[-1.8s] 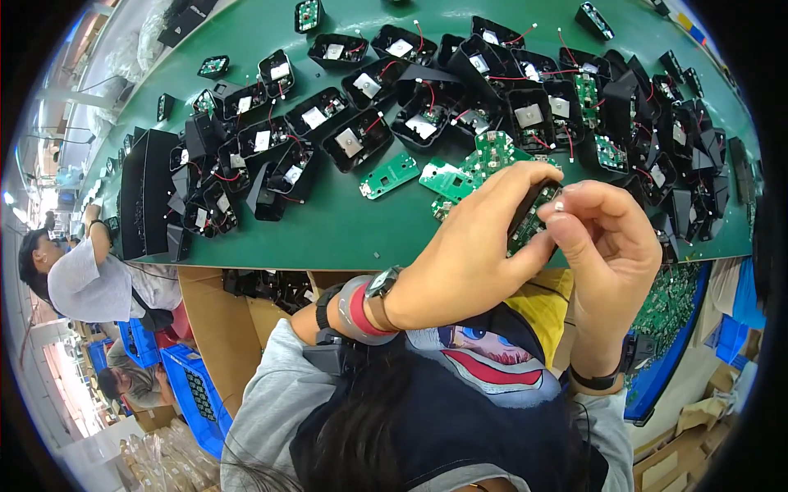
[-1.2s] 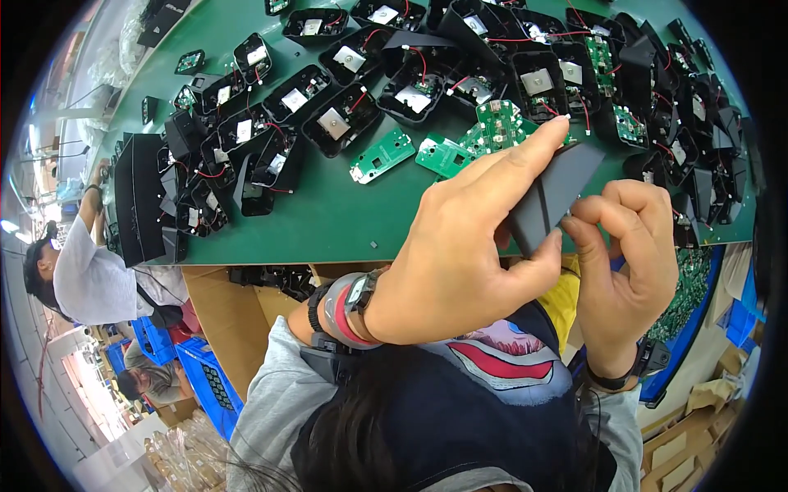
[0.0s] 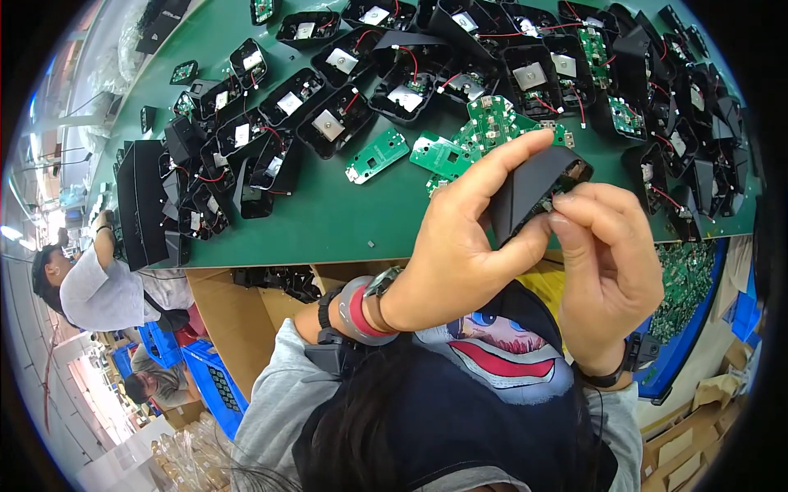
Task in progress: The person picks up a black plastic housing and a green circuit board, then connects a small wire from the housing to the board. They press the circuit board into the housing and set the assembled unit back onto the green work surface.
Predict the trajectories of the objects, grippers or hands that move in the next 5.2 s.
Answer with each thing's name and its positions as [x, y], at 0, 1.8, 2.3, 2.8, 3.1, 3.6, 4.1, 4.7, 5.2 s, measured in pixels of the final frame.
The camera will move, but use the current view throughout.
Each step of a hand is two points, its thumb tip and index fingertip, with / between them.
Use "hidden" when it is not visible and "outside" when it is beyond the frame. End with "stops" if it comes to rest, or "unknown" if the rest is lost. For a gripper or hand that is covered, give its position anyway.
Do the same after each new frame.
black housing with circuit board: [537, 191] outside outside hidden hidden hidden hidden hidden hidden
black plastic housing: [645, 166] [645, 166] [562, 139] [498, 207] [509, 204] [543, 164] [530, 189] [524, 185] [535, 204]
green circuit board: hidden [557, 207] [557, 207] [557, 207] [593, 226] [604, 209] [566, 181] [561, 187] [569, 186]
left hand: [544, 229]/[540, 139] outside [590, 149]/[581, 139] [513, 184]/[543, 162] [532, 215]/[547, 204] [559, 211]/[576, 186] [558, 218]/[579, 180] [548, 205]/[558, 193] [557, 241]/[565, 199]
right hand: [561, 210]/[567, 203] [629, 203]/[669, 163] [601, 183]/[656, 114] [566, 229]/[583, 172] [580, 239]/[606, 192] [602, 225]/[595, 144] [575, 210]/[592, 185] [575, 209]/[587, 198] [583, 209]/[586, 192]

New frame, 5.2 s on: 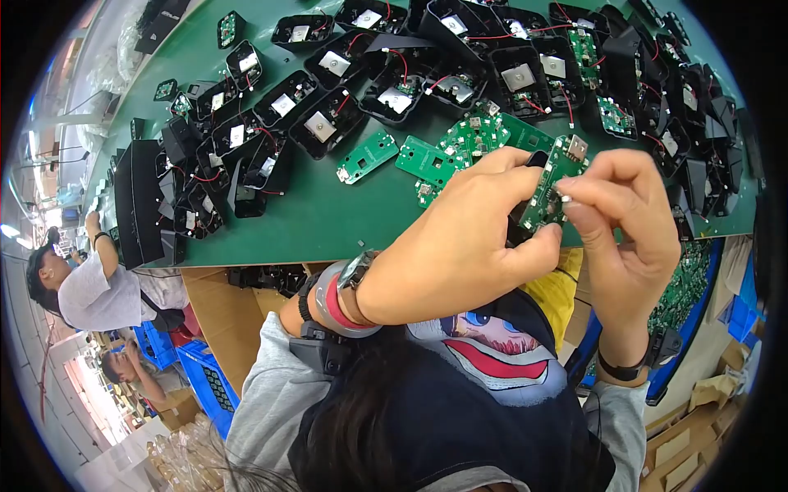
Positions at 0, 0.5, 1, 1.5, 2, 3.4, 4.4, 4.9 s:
black plastic housing: [524, 203] [539, 190] [544, 177] [518, 154] [536, 183] [539, 197] [546, 195] [540, 207]
green circuit board: [553, 182] [567, 182] [574, 184] [553, 170] [541, 168] [546, 189] [553, 188] [550, 201]
left hand: [544, 238]/[553, 196] [547, 215]/[554, 176] [559, 212]/[553, 185] [531, 191]/[552, 159] [527, 210]/[541, 112] [538, 239]/[554, 146] [542, 224]/[559, 136] [542, 232]/[557, 138]
right hand: [570, 206]/[572, 188] [604, 198]/[604, 188] [603, 208]/[606, 195] [575, 177]/[593, 127] [554, 182]/[558, 127] [556, 209]/[555, 194] [554, 209]/[573, 171] [561, 220]/[565, 201]

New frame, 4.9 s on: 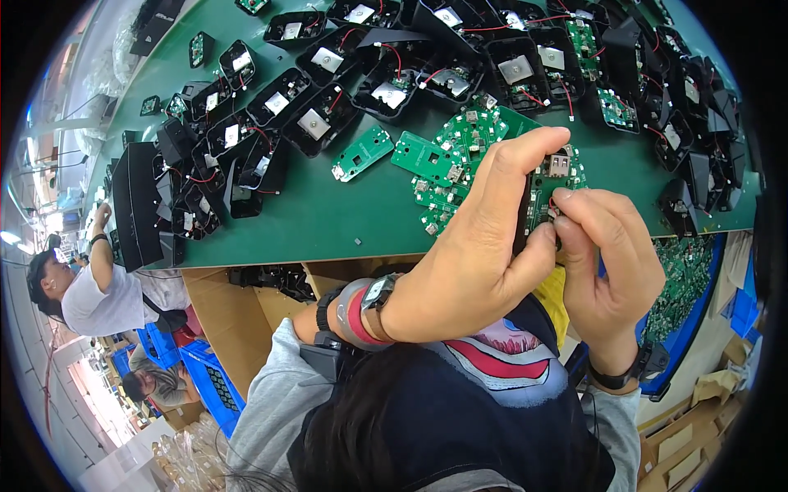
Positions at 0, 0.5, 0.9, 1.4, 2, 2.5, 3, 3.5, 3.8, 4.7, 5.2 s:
black plastic housing: [539, 203] [550, 200] [526, 221] [536, 194] outside outside outside outside outside hidden hidden
green circuit board: [549, 197] [556, 198] [525, 220] [535, 191] outside outside outside outside outside hidden hidden
black housing with circuit board: hidden hidden hidden hidden outside outside [570, 144] [544, 170] [532, 197] [551, 197] [542, 193]
left hand: [542, 229]/[556, 131] [542, 225]/[564, 148] [525, 220]/[550, 160] [523, 222]/[553, 147] outside outside [548, 219]/[571, 94] [541, 213]/[537, 119] [546, 234]/[538, 140] [547, 260]/[528, 105] [548, 267]/[524, 121]
right hand: [561, 216]/[566, 197] [568, 211]/[582, 181] [592, 218]/[599, 190] [536, 220]/[542, 165] [496, 269]/[482, 211] [592, 236]/[590, 214] [581, 208]/[602, 166] [553, 223]/[553, 208] [575, 213]/[587, 197] [574, 217]/[615, 174] [578, 212]/[605, 150]

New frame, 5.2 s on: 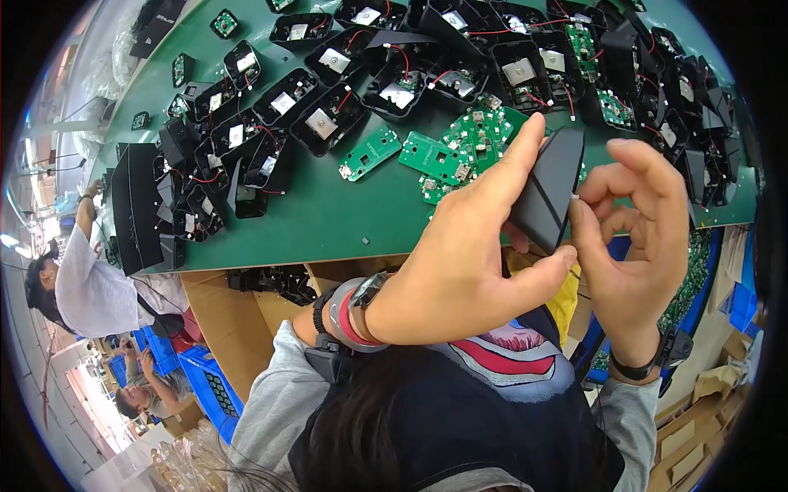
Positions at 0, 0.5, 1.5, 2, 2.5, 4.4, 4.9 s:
black housing with circuit board: [550, 188] [566, 190] [547, 184] [546, 185] [537, 194] outside outside
left hand: [557, 261]/[530, 121] [567, 262]/[545, 117] [556, 239]/[547, 129] [549, 205]/[554, 140] [547, 211]/[556, 161] outside outside
right hand: [583, 207]/[608, 146] [600, 206]/[649, 148] [568, 197]/[577, 180] [567, 204]/[596, 182] [549, 220]/[585, 203] unknown

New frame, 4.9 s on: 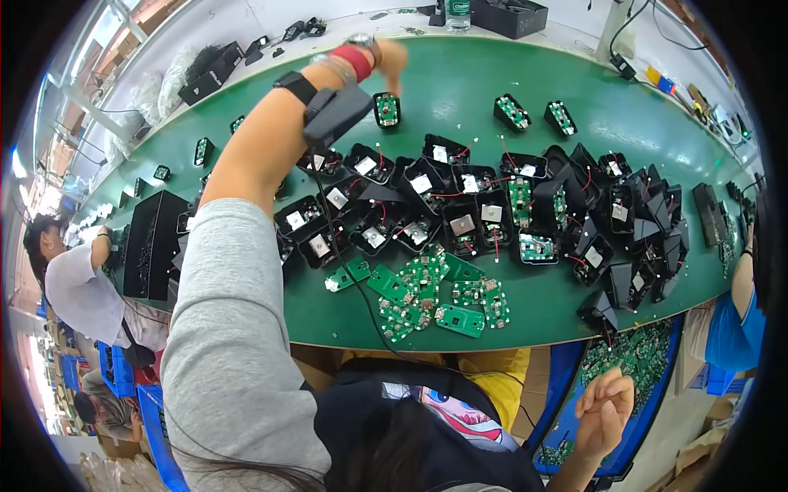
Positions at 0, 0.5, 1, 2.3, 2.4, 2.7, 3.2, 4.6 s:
black housing with circuit board: [512, 113] [513, 119] [488, 318] [474, 328] [473, 328] [476, 326] [472, 319] [467, 323]
left hand: [387, 94]/[402, 66] [501, 116]/[509, 103] [478, 332]/[517, 264] [468, 345]/[481, 297] [468, 347]/[481, 295] [475, 357]/[480, 288] [463, 350]/[487, 291] [467, 341]/[485, 297]
right hand: [610, 401]/[610, 391] [520, 388]/[526, 379] [518, 320]/[540, 263] [489, 347]/[507, 318] [489, 347]/[509, 318] [492, 343]/[503, 314] [490, 333]/[504, 310] [483, 332]/[487, 322]

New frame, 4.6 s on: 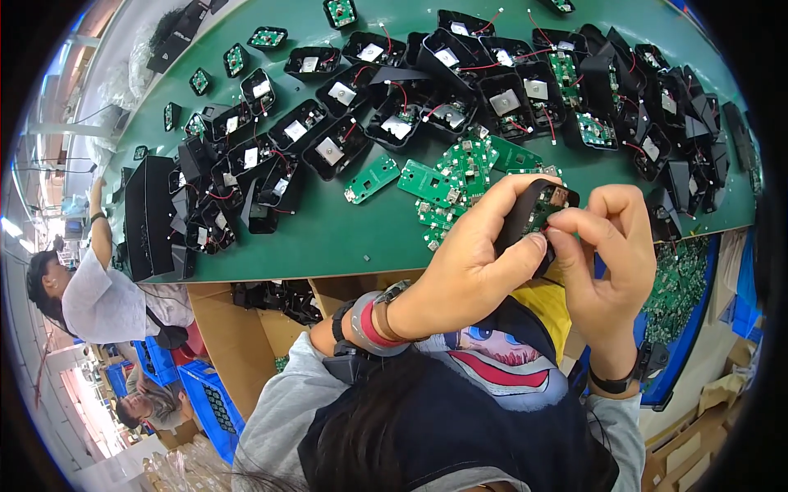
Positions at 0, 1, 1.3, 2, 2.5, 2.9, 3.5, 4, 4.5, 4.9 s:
black housing with circuit board: [538, 219] [508, 227] [506, 224] [546, 209] [516, 207] [554, 194] [415, 8] outside stops
black housing with circuit board: [559, 4] [559, 4] [559, 4] [559, 4] [559, 4] [559, 4] [559, 4] [559, 4] outside [618, 152]
left hand: [539, 244]/[551, 185] [502, 234]/[528, 185] [505, 229]/[529, 184] [544, 212]/[548, 174] [514, 205]/[531, 171] [548, 218]/[564, 176] [417, 4]/outside [472, 34]/[467, 32] [503, 9]/outside [584, 174]/[609, 101]
right hand: [555, 232]/[563, 217] [530, 262]/[547, 229] [524, 257]/[531, 228] [561, 247]/[566, 207] [552, 242]/[562, 185] [551, 215]/[568, 151] [619, 280]/[627, 252] [611, 243]/[614, 220] [611, 262]/[612, 246] [621, 196]/[620, 161]

